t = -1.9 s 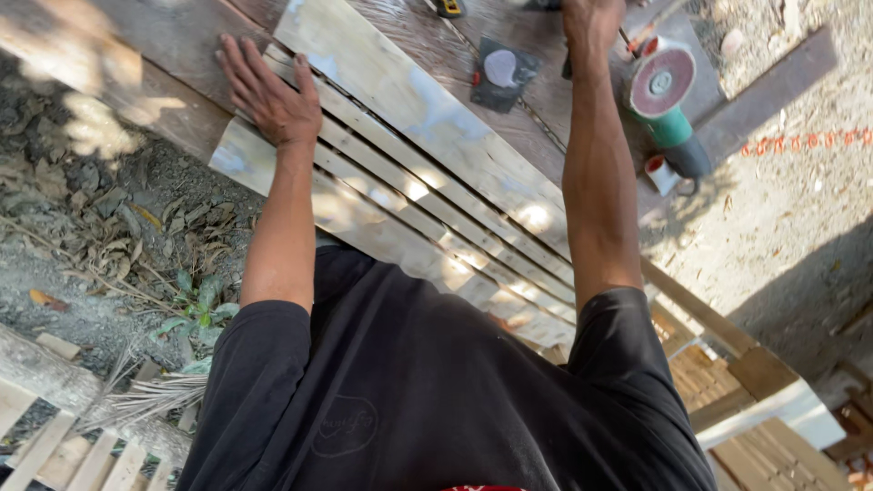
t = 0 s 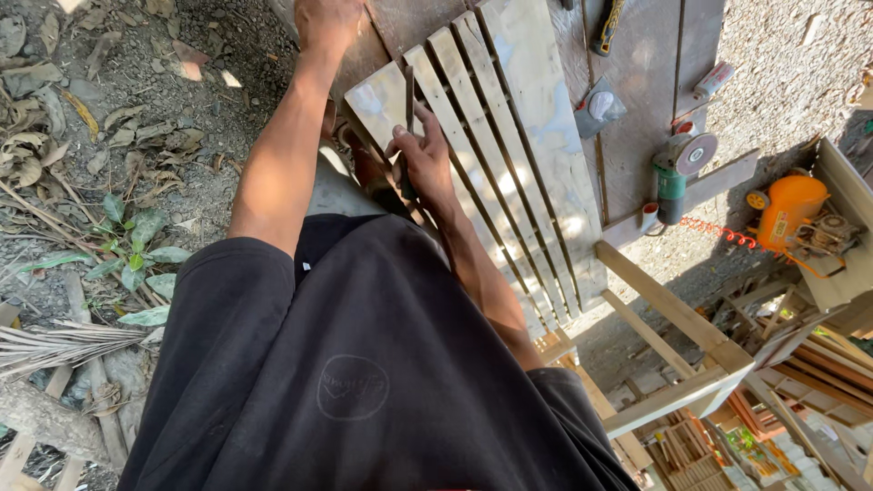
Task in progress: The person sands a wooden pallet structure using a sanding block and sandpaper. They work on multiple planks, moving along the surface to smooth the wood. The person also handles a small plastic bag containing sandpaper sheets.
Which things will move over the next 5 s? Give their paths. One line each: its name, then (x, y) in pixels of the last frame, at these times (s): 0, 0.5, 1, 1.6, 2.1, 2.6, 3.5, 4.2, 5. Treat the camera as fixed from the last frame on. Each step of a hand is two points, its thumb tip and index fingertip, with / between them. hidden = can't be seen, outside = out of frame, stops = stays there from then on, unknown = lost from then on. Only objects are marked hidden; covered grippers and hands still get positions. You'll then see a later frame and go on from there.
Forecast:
green-handled chisel: (408, 134) (400, 50) outside outside outside outside hidden hidden hidden
right hand: (399, 133)/(410, 109) (396, 52)/(405, 15) outside (397, 6)/outside (386, 3)/outside (385, 13)/outside outside outside (400, 1)/outside

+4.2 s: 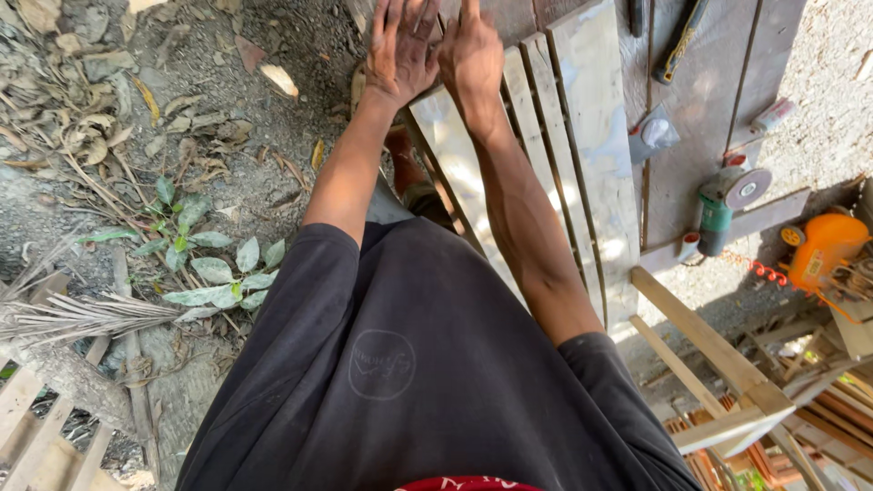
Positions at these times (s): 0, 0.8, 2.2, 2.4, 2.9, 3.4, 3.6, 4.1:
green-handled chisel: hidden hidden hidden hidden hidden (468, 25) (467, 11) outside
left hand: (441, 45)/outside (441, 42)/(433, 10) (438, 46)/outside (441, 42)/outside (443, 45)/outside (455, 48)/outside (454, 45)/outside (449, 51)/(444, 13)
right hand: (457, 24)/outside (460, 26)/(469, 5) outside outside outside (466, 57)/(472, 28) (464, 43)/(465, 13) (460, 37)/(452, 10)

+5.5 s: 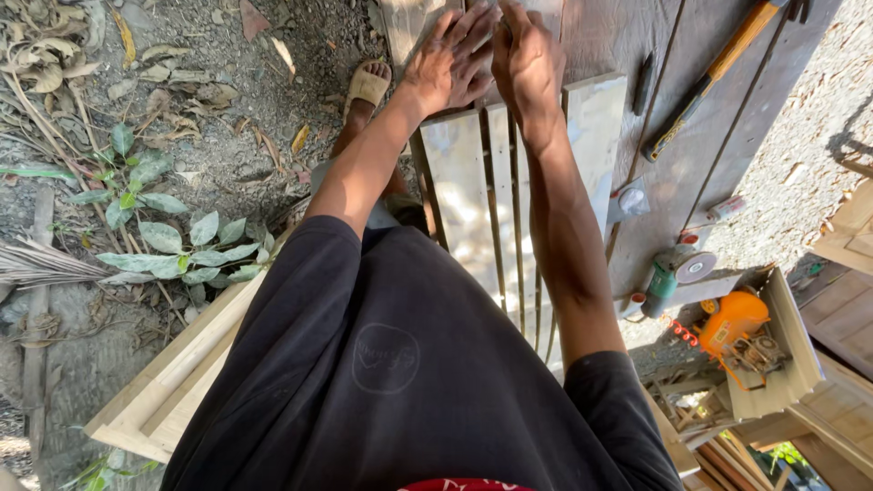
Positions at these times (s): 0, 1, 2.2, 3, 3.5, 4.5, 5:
green-handled chisel: (506, 8) (495, 37) (489, 38) (537, 70) (630, 283) (618, 270) (632, 280)
plain metal scraper with black grip: hidden (510, 14) (507, 14) outside outside outside (511, 173)
left hand: (488, 77)/(498, 31) (482, 87)/(485, 29) (446, 12)/(483, 16) (506, 71)/(514, 21) outside outside (521, 152)/(507, 149)
right hand: (502, 29)/(504, 7) (500, 46)/(499, 24) (491, 50)/(491, 38) (529, 75)/(541, 52) (614, 280)/(629, 273) (604, 271)/(617, 264) (610, 238)/(599, 235)

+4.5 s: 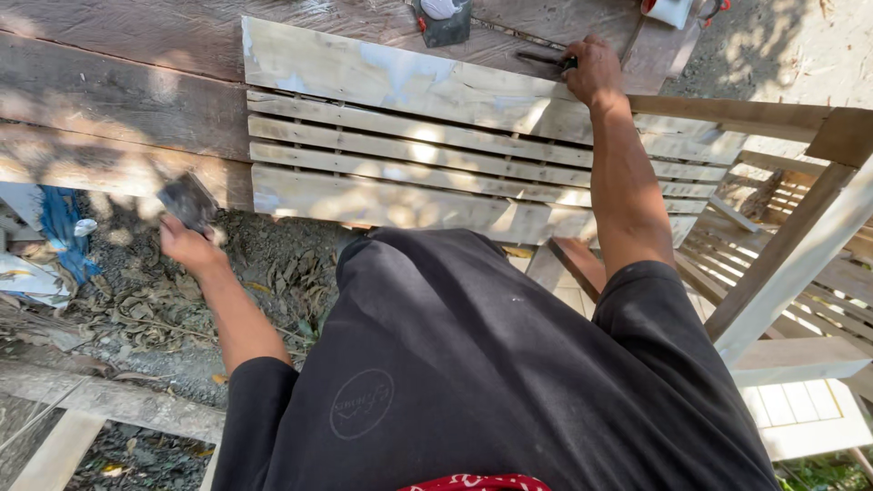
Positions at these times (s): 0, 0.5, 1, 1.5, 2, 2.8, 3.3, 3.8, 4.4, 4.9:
plain metal scraper with black grip: (188, 203) (345, 174) (379, 153) (328, 207) (326, 242) hidden hidden (491, 84) (373, 260) (402, 272)
metal scraper with putty blob: (442, 16) (442, 16) hidden hidden hidden hidden hidden hidden (327, 184) (233, 241)
left hand: (160, 210)/(176, 206) (316, 167)/(324, 169) (215, 208)/(217, 220) (278, 279)/(265, 266) (248, 238)/(298, 200) (347, 304)/(343, 311) (351, 259)/(342, 253) (340, 222)/(341, 216) (309, 216)/(317, 206) (200, 260)/(204, 233)
right hand: (569, 74)/(567, 52) (471, 84)/(465, 94) (385, 150)/(383, 149) (340, 197)/(336, 203) (337, 224)/(327, 202) unknown

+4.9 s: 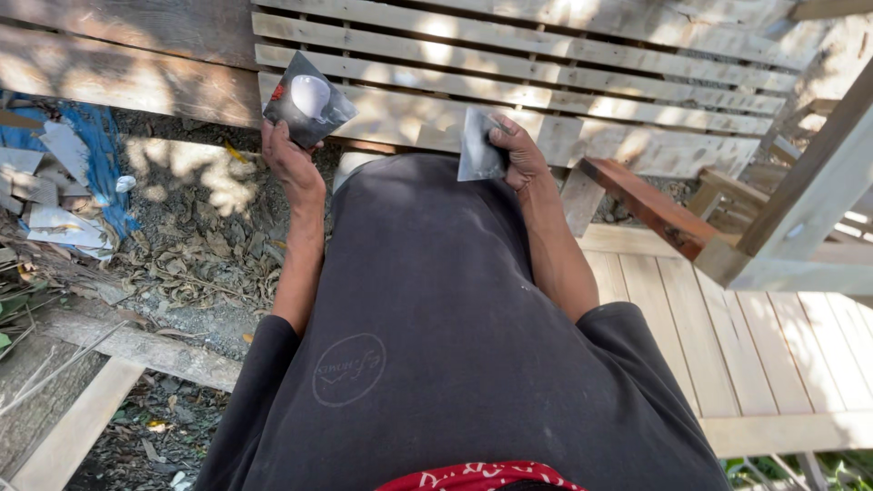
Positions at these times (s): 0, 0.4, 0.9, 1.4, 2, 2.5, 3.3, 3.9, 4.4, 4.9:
plain metal scraper with black grip: (482, 145) (465, 177) (577, 192) (487, 208) (423, 186) (421, 183) stops
metal scraper with putty blob: (308, 102) (326, 112) (327, 106) (382, 142) (396, 147) (396, 150) (400, 149) (401, 148) (410, 147) (408, 156)
left hand: (277, 125)/(278, 105) (295, 124)/(300, 104) (284, 121)/(299, 108) (358, 145)/(358, 132) (375, 152)/(388, 144) (372, 150)/(388, 141) (376, 154)/(392, 146) (378, 151)/(388, 156) (391, 150)/(393, 162) (389, 157)/(393, 170)
right hand: (495, 129)/(485, 119) (475, 168)/(470, 154) (590, 196)/(595, 177) (485, 209)/(494, 198) (424, 199)/(415, 180) (426, 191)/(421, 172) (428, 193)/(421, 173) (428, 188)/(420, 167) (423, 190)/(414, 174) (432, 194)/(416, 185)

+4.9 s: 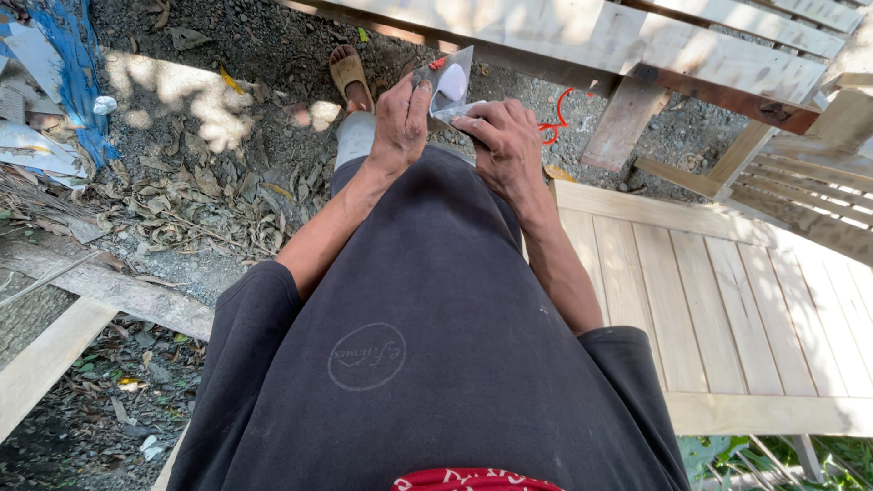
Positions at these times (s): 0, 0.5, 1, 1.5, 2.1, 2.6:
plain metal scraper with black grip: (464, 113) (473, 102) (463, 123) (482, 111) (515, 119) (518, 109)
metal scraper with putty blob: (447, 83) (450, 83) (455, 87) (439, 77) (453, 68) (458, 51)
left hand: (427, 82)/(428, 98) (427, 85)/(423, 101) (438, 87)/(435, 93) (407, 65)/(413, 87) (411, 53)/(428, 54) (418, 61)/(435, 57)
right hand: (471, 133)/(455, 121) (480, 122)/(466, 112) (485, 137)/(458, 127) (481, 122)/(484, 114) (515, 127)/(528, 118) (514, 132)/(529, 113)

